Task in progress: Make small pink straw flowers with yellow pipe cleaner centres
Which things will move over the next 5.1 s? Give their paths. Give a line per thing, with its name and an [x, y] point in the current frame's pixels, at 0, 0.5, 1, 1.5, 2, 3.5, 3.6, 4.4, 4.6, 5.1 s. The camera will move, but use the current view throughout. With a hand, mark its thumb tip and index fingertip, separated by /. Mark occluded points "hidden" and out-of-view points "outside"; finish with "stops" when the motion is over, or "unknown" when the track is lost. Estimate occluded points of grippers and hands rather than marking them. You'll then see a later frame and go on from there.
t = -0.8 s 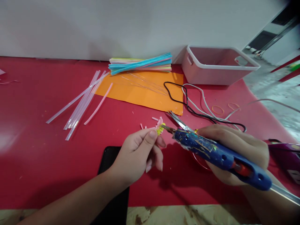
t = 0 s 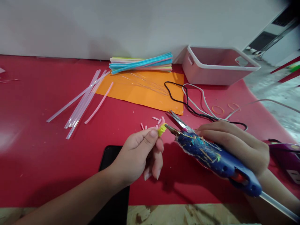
blue hot glue gun: [213, 157] [211, 157] [209, 157] [203, 155] [195, 134] [189, 124] stops
yellow pipe cleaner flower with pink petals: [162, 129] [163, 128] [163, 129] [161, 130] [143, 113] [156, 126] [159, 128] [162, 130] [168, 135] [171, 141]
short pink straw piece: hidden hidden hidden hidden hidden hidden hidden [183, 138] [178, 137] [177, 145]
left hand: [160, 128]/[160, 149] [160, 128]/[161, 147] [157, 129]/[160, 150] [154, 131]/[152, 152] [142, 119]/[145, 128] [156, 127]/[160, 141] [158, 128]/[161, 143] [162, 130]/[165, 145] [166, 134]/[167, 153] [169, 140]/[166, 158]
right hand: [210, 147]/[198, 139] [210, 148]/[196, 140] [207, 146]/[196, 139] [201, 140]/[195, 138] [215, 137]/[199, 128] [183, 140]/[181, 135] [184, 140]/[182, 138] [188, 138]/[191, 137] [185, 144]/[188, 141] [184, 145]/[187, 144]

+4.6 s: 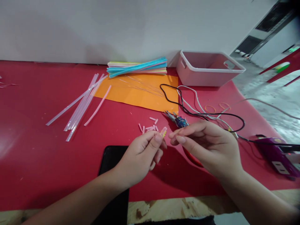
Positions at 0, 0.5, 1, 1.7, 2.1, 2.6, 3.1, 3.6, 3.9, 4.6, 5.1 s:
yellow pipe cleaner flower with pink petals: [164, 133] [166, 138] [168, 139] [167, 141] [167, 143] [167, 143] [167, 144] [167, 144] stops
short pink straw piece: [172, 134] [172, 141] [171, 143] [171, 145] [171, 147] stops
left hand: [161, 132]/[164, 149] [165, 137]/[163, 155] [164, 139]/[166, 154] [168, 142]/[161, 160] [167, 146]/[161, 159] [167, 149]/[162, 160] [167, 149]/[162, 160] [167, 149]/[162, 159] [168, 149]/[162, 160] [167, 150]/[163, 161] [164, 142]/[161, 161]
right hand: [178, 140]/[180, 137] [178, 141]/[180, 140] [174, 141]/[174, 141] [176, 144]/[173, 141] [176, 146]/[174, 143] [178, 149]/[175, 149] [175, 150]/[176, 147] [177, 148]/[173, 148] [177, 149]/[174, 149] [176, 147]/[176, 150] [178, 147]/[177, 153]

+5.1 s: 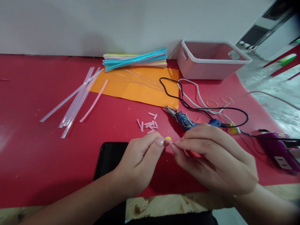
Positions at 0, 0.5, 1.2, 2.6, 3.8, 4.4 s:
short pink straw piece: [171, 144] [171, 143] [173, 143] [170, 142] [169, 142] [171, 136]
left hand: [163, 138]/[159, 158] [166, 139]/[159, 161] [167, 139]/[161, 160] [166, 146]/[159, 161] [162, 137]/[158, 158] [167, 141]/[161, 137]
right hand: [178, 144]/[177, 150] [175, 144]/[176, 148] [176, 142]/[178, 149] [175, 144]/[177, 152] [176, 144]/[173, 144] [176, 138]/[176, 141]

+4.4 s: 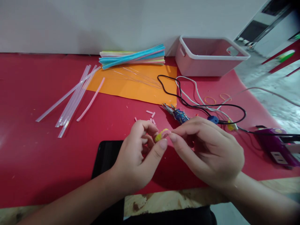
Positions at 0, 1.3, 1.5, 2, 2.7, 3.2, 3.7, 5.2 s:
blue hot glue gun: [183, 117] [219, 148] [208, 150] [210, 150] [217, 146] [218, 146] [221, 147] [225, 148]
yellow pipe cleaner flower with pink petals: [162, 134] [153, 121] [157, 123] [161, 125] [158, 123] stops
left hand: [164, 138]/[158, 135] [154, 126]/[148, 124] [157, 128]/[151, 127] [163, 132]/[153, 132] [160, 129]/[151, 129] stops
right hand: [173, 135]/[172, 138] [199, 137]/[198, 131] [196, 144]/[189, 137] [197, 141]/[193, 137] [202, 141]/[195, 134] [204, 142]/[198, 135] [208, 140]/[202, 136] [210, 141]/[203, 136]

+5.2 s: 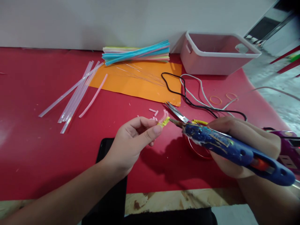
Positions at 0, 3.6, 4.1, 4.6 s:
blue hot glue gun: [232, 149] [225, 154] [227, 153] [221, 148]
right hand: [215, 142]/[208, 137] [213, 144]/[206, 138] [212, 146]/[206, 139] [208, 143]/[206, 134]

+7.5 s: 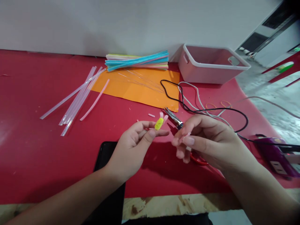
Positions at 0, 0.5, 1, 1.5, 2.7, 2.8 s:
yellow pipe cleaner flower with pink petals: [159, 123] [162, 126] [164, 128] [162, 133] [170, 137] [170, 137]
short pink straw piece: [186, 136] [183, 136] [193, 131] [178, 140] [178, 137] [178, 137]
left hand: [158, 128]/[156, 129] [162, 132]/[159, 133] [164, 134]/[158, 134] [169, 142]/[160, 140] [171, 143]/[166, 138] [170, 143]/[166, 138]
right hand: [182, 140]/[185, 137] [185, 138]/[191, 135] [195, 134]/[205, 133] [183, 143]/[182, 140] [186, 140]/[186, 139] [187, 141]/[186, 140]

